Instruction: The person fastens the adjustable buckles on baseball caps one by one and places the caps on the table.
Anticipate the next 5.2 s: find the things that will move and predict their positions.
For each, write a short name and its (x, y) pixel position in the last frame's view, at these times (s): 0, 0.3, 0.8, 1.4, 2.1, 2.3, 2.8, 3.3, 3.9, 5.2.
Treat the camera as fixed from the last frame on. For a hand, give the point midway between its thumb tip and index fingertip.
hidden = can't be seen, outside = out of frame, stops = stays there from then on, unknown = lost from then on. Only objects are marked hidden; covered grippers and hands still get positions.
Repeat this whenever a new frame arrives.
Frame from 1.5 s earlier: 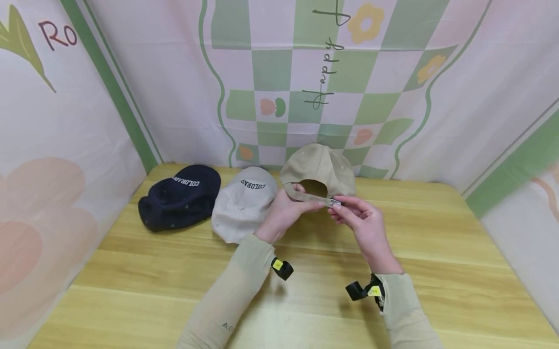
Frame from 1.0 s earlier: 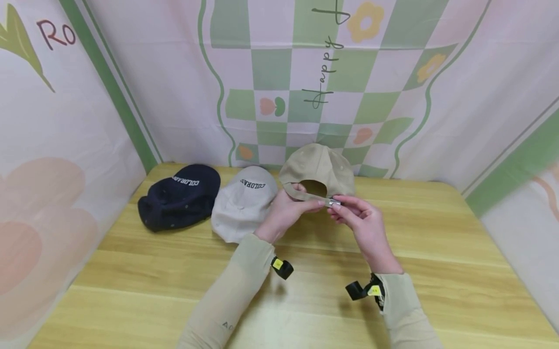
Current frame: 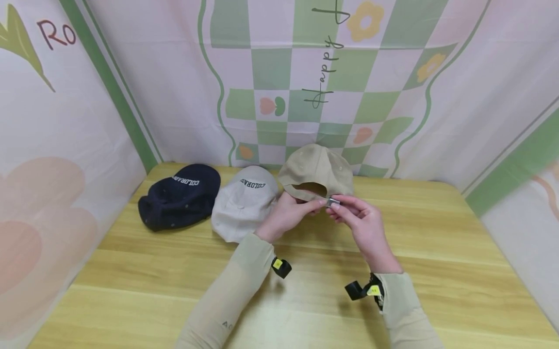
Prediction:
left hand: (336, 202) (336, 200) (336, 200) (335, 198) (335, 197) (335, 198) (336, 198) (335, 197) (335, 197) (322, 187)

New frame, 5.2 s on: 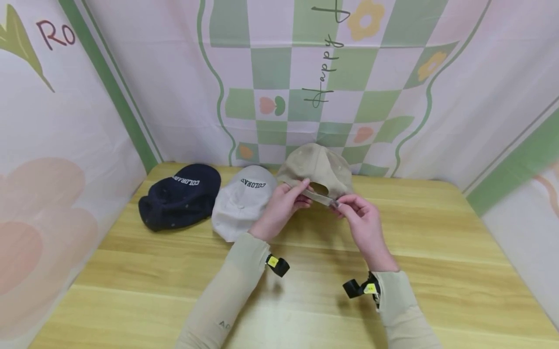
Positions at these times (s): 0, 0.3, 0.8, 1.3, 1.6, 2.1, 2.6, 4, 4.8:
left hand: (323, 187) (312, 181) (310, 176) (310, 177) (309, 178) (309, 179) (312, 182) (318, 184) (319, 187)
right hand: (349, 203) (351, 202) (361, 200) (365, 197) (367, 200) (367, 201) (368, 199) (356, 203) (362, 204)

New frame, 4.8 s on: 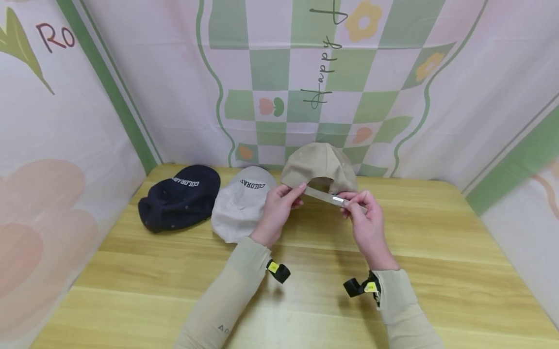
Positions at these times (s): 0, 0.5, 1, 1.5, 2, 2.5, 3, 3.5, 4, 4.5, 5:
khaki baseball cap: (319, 170) (320, 170) (318, 171) (316, 172) (320, 173) (319, 173) (319, 173) (322, 174) (320, 178) (324, 187) (326, 199)
left hand: (318, 188) (320, 187) (318, 185) (318, 187) (321, 190) (320, 191) (320, 191) (303, 169) (298, 173) (305, 177) (307, 187)
right hand: (361, 204) (361, 205) (328, 215) (331, 205) (340, 200) (342, 199) (346, 194) (346, 197) (355, 195) (371, 187) (369, 199)

